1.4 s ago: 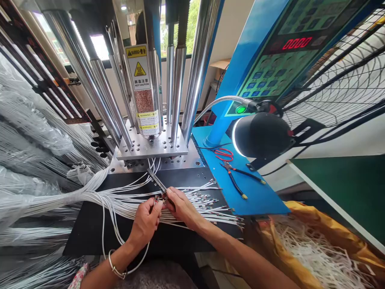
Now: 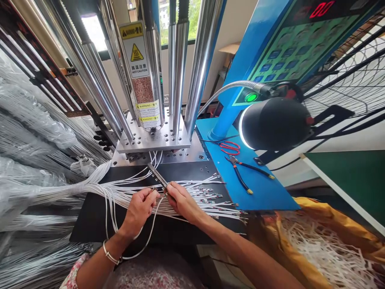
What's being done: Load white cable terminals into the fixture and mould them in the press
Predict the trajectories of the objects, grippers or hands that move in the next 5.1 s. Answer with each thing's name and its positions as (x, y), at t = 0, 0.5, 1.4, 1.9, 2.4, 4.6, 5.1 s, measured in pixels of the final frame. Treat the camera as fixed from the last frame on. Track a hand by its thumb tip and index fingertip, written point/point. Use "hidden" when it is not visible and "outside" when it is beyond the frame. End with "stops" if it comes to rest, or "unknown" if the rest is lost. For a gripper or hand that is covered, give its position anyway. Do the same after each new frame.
metal fixture bar: (159, 177) (157, 180) (158, 180) (155, 184) (154, 187) (182, 189) (182, 189)
metal fixture bar: hidden hidden hidden (156, 137) (156, 137) hidden (146, 141)
bunch of white cables with terminals: (155, 197) (158, 201) (153, 199) (152, 200) (152, 204) (170, 195) (170, 195)
bunch of white cables with terminals: (156, 158) (156, 158) (156, 158) (156, 158) (156, 158) (138, 148) (130, 212)
left hand: (158, 190)/(159, 198) (163, 195)/(160, 206) (155, 190)/(156, 200) (153, 190)/(157, 197) (153, 191)/(155, 201) (153, 146)/(157, 153) (158, 203)/(161, 213)
right hand: (167, 185)/(171, 195) (167, 187)/(172, 197) (167, 190)/(172, 198) (166, 192)/(171, 201) (165, 195)/(169, 204) unknown

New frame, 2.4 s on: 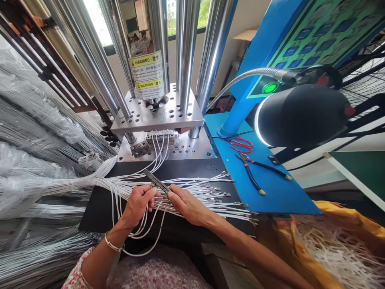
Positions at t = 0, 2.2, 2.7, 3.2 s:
metal fixture bar: (158, 183) (186, 186) stops
metal fixture bar: (161, 132) hidden (150, 137) (169, 163)
bunch of white cables with terminals: (156, 200) (175, 191) stops
bunch of white cables with terminals: (160, 144) (152, 147) (155, 199) hidden
left hand: (156, 187)/(159, 197) (157, 142)/(162, 149) (161, 200)/(164, 209) (121, 151)/(121, 146)

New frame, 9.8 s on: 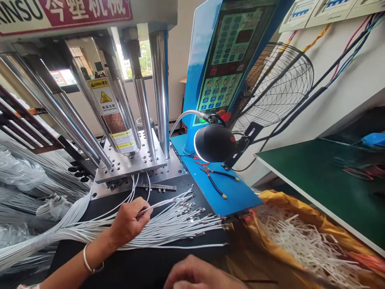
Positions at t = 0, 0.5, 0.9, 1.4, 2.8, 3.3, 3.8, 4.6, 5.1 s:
metal fixture bar: (156, 187) (156, 187) (156, 187) (156, 187) (155, 189) (142, 202) (143, 206) (144, 206) (144, 211)
bunch of white cables with terminals: (165, 202) (179, 227) (157, 232) (139, 240) (136, 231) (147, 229) (147, 227) (148, 230) (146, 232)
left hand: (150, 211)/(148, 216) (142, 232)/(143, 245) (150, 220)/(147, 235) (144, 250)/(147, 262) (142, 224)/(147, 232) (150, 224)/(152, 236) (153, 222)/(152, 239) (152, 224)/(153, 237) (144, 220)/(146, 231)
right hand: (175, 267)/(161, 270) (166, 226)/(157, 230) (147, 242)/(144, 252) (145, 221)/(138, 215) (169, 198)/(167, 198) (151, 209)/(156, 221) (152, 215)/(159, 224) (154, 214)/(161, 225) (155, 218)/(161, 228)

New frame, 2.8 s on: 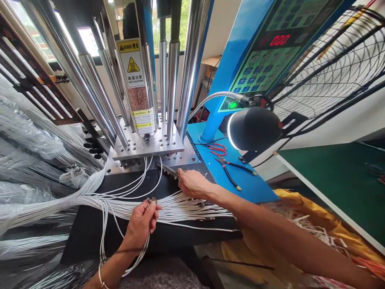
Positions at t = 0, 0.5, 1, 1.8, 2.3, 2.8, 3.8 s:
metal fixture bar: (170, 171) (160, 181) (159, 184) (162, 185) (161, 189) (161, 189) (164, 190)
bunch of white cables with terminals: (152, 206) (161, 206) stops
left hand: (158, 201)/(161, 208) (165, 202)/(165, 212) (168, 200)/(165, 214) (166, 201)/(166, 213) (159, 197)/(160, 207) stops
right hand: (183, 181)/(182, 181) (167, 189)/(171, 199) (167, 194)/(173, 203) (170, 193)/(175, 203) (169, 197)/(175, 206) (169, 199)/(176, 207) (174, 199)/(179, 209)

